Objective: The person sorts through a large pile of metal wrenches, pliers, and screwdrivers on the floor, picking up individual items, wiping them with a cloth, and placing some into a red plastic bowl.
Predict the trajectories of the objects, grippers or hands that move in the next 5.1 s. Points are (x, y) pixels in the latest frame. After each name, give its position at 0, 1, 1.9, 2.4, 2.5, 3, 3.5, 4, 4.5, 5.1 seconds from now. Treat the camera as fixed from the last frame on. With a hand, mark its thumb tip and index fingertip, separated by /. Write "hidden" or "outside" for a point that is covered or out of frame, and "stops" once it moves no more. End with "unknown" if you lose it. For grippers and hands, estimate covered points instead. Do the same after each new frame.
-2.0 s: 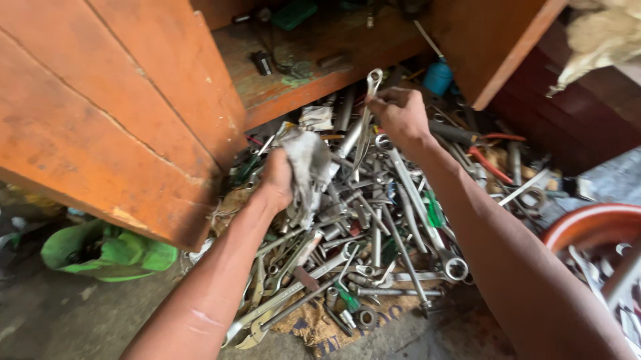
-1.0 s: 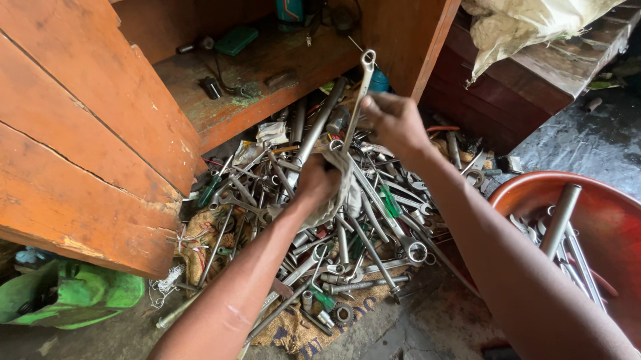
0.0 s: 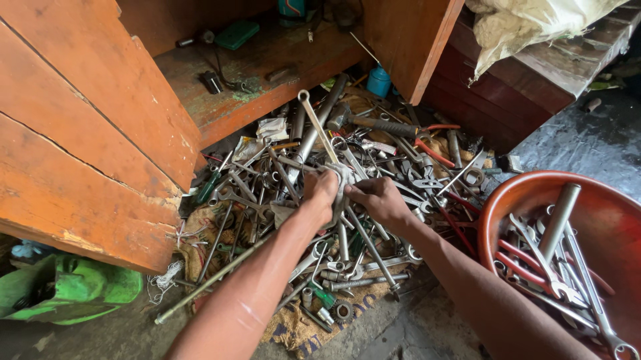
dirty white cloth: (339, 188) (332, 184) (306, 188) (319, 190) (318, 195) (314, 176) (316, 174) (309, 183) (323, 185) (341, 197)
slim double ring spanner: (324, 140) (320, 167) (340, 188) (356, 178) (362, 180) (352, 172) (358, 164) (376, 165) (361, 178) (431, 141)
left hand: (341, 173)/(348, 178) (319, 165)/(324, 166) (289, 159)/(293, 161) (314, 166)/(316, 165) (313, 182)/(321, 181) (306, 152)/(315, 147) (310, 148)/(317, 144) (300, 172)/(313, 161) (318, 159)/(327, 161) (338, 176)/(352, 178)
right hand: (347, 190)/(348, 202) (352, 203)/(349, 212) (379, 215)/(379, 222) (389, 193)/(392, 196) (400, 184)/(399, 183) (381, 191)/(381, 197) (394, 178)/(395, 181) (406, 188)/(411, 208) (386, 200)/(389, 197) (445, 126)/(423, 118)

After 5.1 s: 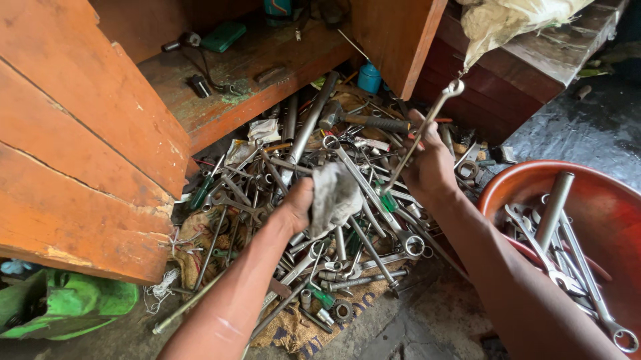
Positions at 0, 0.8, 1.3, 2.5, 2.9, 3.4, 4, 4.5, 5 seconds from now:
dirty white cloth: (334, 198) (363, 203) (352, 221) (308, 188) (319, 185) (293, 194) (317, 195) (330, 192) (323, 204)
slim double ring spanner: (419, 138) (424, 130) (374, 141) (571, 200) (556, 223) (539, 251) stops
green-handled screwdriver: (387, 200) (387, 200) (387, 200) (387, 200) (387, 200) (385, 185) (333, 201) (351, 190) (337, 194)
left hand: (329, 177)/(343, 179) (350, 176)/(373, 184) (364, 193)/(367, 204) (296, 170)/(313, 160) (299, 156)/(319, 150) (264, 161)/(287, 160) (295, 158)/(305, 165) (324, 175)/(329, 176) (326, 180)/(333, 181)
right hand: (433, 122)/(410, 115) (426, 119)/(421, 122) (371, 135)/(368, 154) (527, 164)/(533, 182) (444, 200)/(446, 194) (389, 196)/(397, 203) (340, 212)/(335, 209) (349, 203)/(348, 202) (332, 204)/(340, 210)

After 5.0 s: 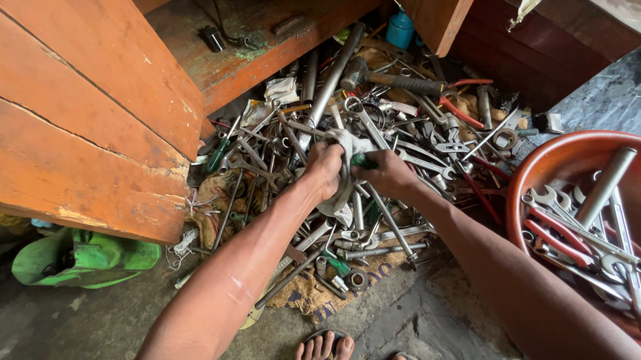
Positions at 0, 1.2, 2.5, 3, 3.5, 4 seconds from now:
dirty white cloth: (343, 170) (312, 154) (370, 174) (358, 168) (355, 188) (330, 179)
green-handled screwdriver: (359, 160) (442, 180) stops
flat open-end wrench: (395, 234) (382, 236) (392, 129) (406, 124) (393, 146) (425, 123)
left hand: (347, 144)/(354, 145) (285, 116)/(307, 117) (370, 152)/(378, 151) (348, 150)/(351, 152) (361, 172)/(368, 159) (322, 153)/(329, 151)
right hand: (352, 171)/(360, 178) (387, 230)/(388, 229) (400, 109)/(401, 123) (463, 99)/(450, 106) (437, 115)/(422, 120) (416, 153)/(409, 142)

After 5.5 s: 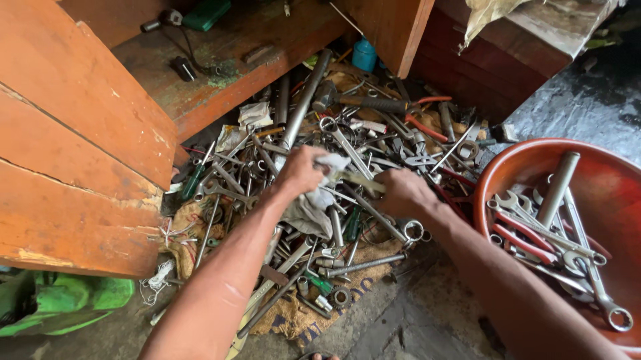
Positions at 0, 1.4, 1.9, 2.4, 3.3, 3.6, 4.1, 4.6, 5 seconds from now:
dirty white cloth: (316, 198) (219, 159) (192, 175) (143, 199) (205, 171) (218, 170) (237, 161) (248, 164) (267, 159)
large heavy ring spanner: (365, 172) (365, 172) (365, 172) (365, 172) (365, 172) (365, 172) (368, 171) (368, 172) (371, 197)
cracked orange wooden cabinet door: (76, 133) (76, 133) (6, 132) outside (20, 137) (38, 134) (66, 129) (94, 116) (94, 116)
left hand: (321, 169)/(329, 163) (202, 131)/(230, 117) (176, 131)/(185, 146) (133, 142)/(157, 154) (211, 130)/(227, 151) (229, 127)/(241, 147) (237, 121)/(256, 133) (256, 130)/(269, 142) (277, 126)/(291, 135)
right hand: (383, 199)/(380, 191) (360, 164)/(356, 157) (268, 206)/(261, 183) (285, 201)/(291, 176) (297, 204)/(303, 171) (296, 230)/(302, 202) (358, 174)/(369, 140) (367, 187)/(366, 153) (375, 210)/(361, 180)

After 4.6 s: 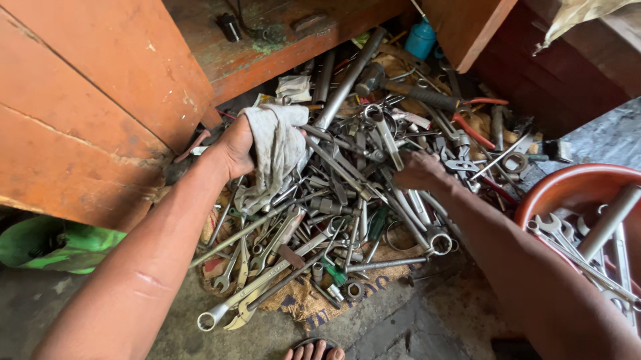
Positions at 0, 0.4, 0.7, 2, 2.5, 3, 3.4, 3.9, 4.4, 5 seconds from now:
dirty white cloth: (275, 148) (297, 145) (289, 135) (275, 128) (228, 128) (207, 140) (212, 143) (269, 141) (314, 128) (356, 129)
long double ring spanner: hidden hidden hidden hidden hidden hidden hidden hidden (390, 103) (349, 140)
large heavy ring spanner: (404, 175) (403, 205) (431, 237) stops
cracked orange wooden cabinet door: (95, 95) (95, 95) (95, 95) (95, 95) (64, 33) (21, 51) (15, 66) (87, 98) stops
left hand: (290, 112)/(301, 127) (312, 110)/(326, 122) (282, 85)/(311, 99) (250, 77)/(281, 83) (193, 82)/(220, 85) (171, 87)/(198, 90) (176, 89)/(202, 95) (263, 98)/(281, 109) (318, 93)/(342, 97) (368, 112)/(383, 107)
right hand: (397, 187)/(401, 149) (402, 213)/(391, 178) (430, 196)/(417, 160) (386, 142)/(373, 122) (348, 137)/(337, 109) (366, 147)/(354, 135) (420, 148)/(399, 138) (431, 153)/(423, 149) (382, 88)/(396, 80) (389, 62)/(378, 89)

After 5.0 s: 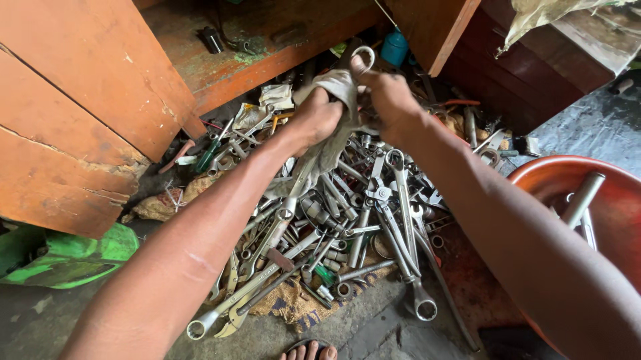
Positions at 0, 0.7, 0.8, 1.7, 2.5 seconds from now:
dirty white cloth: (330, 125) (332, 181) (324, 167) (285, 155) (264, 169)
long double ring spanner: (325, 138) (389, 135) (383, 140) (468, 191) (468, 191)
left hand: (340, 108)/(353, 103) (334, 169)/(342, 176) (325, 161)/(329, 169) (263, 119)/(288, 122) (236, 135)/(261, 136)
right hand: (355, 62)/(347, 87) (448, 94)/(429, 105) (452, 96)/(434, 105) (336, 186)/(348, 187) (348, 164)/(361, 162)

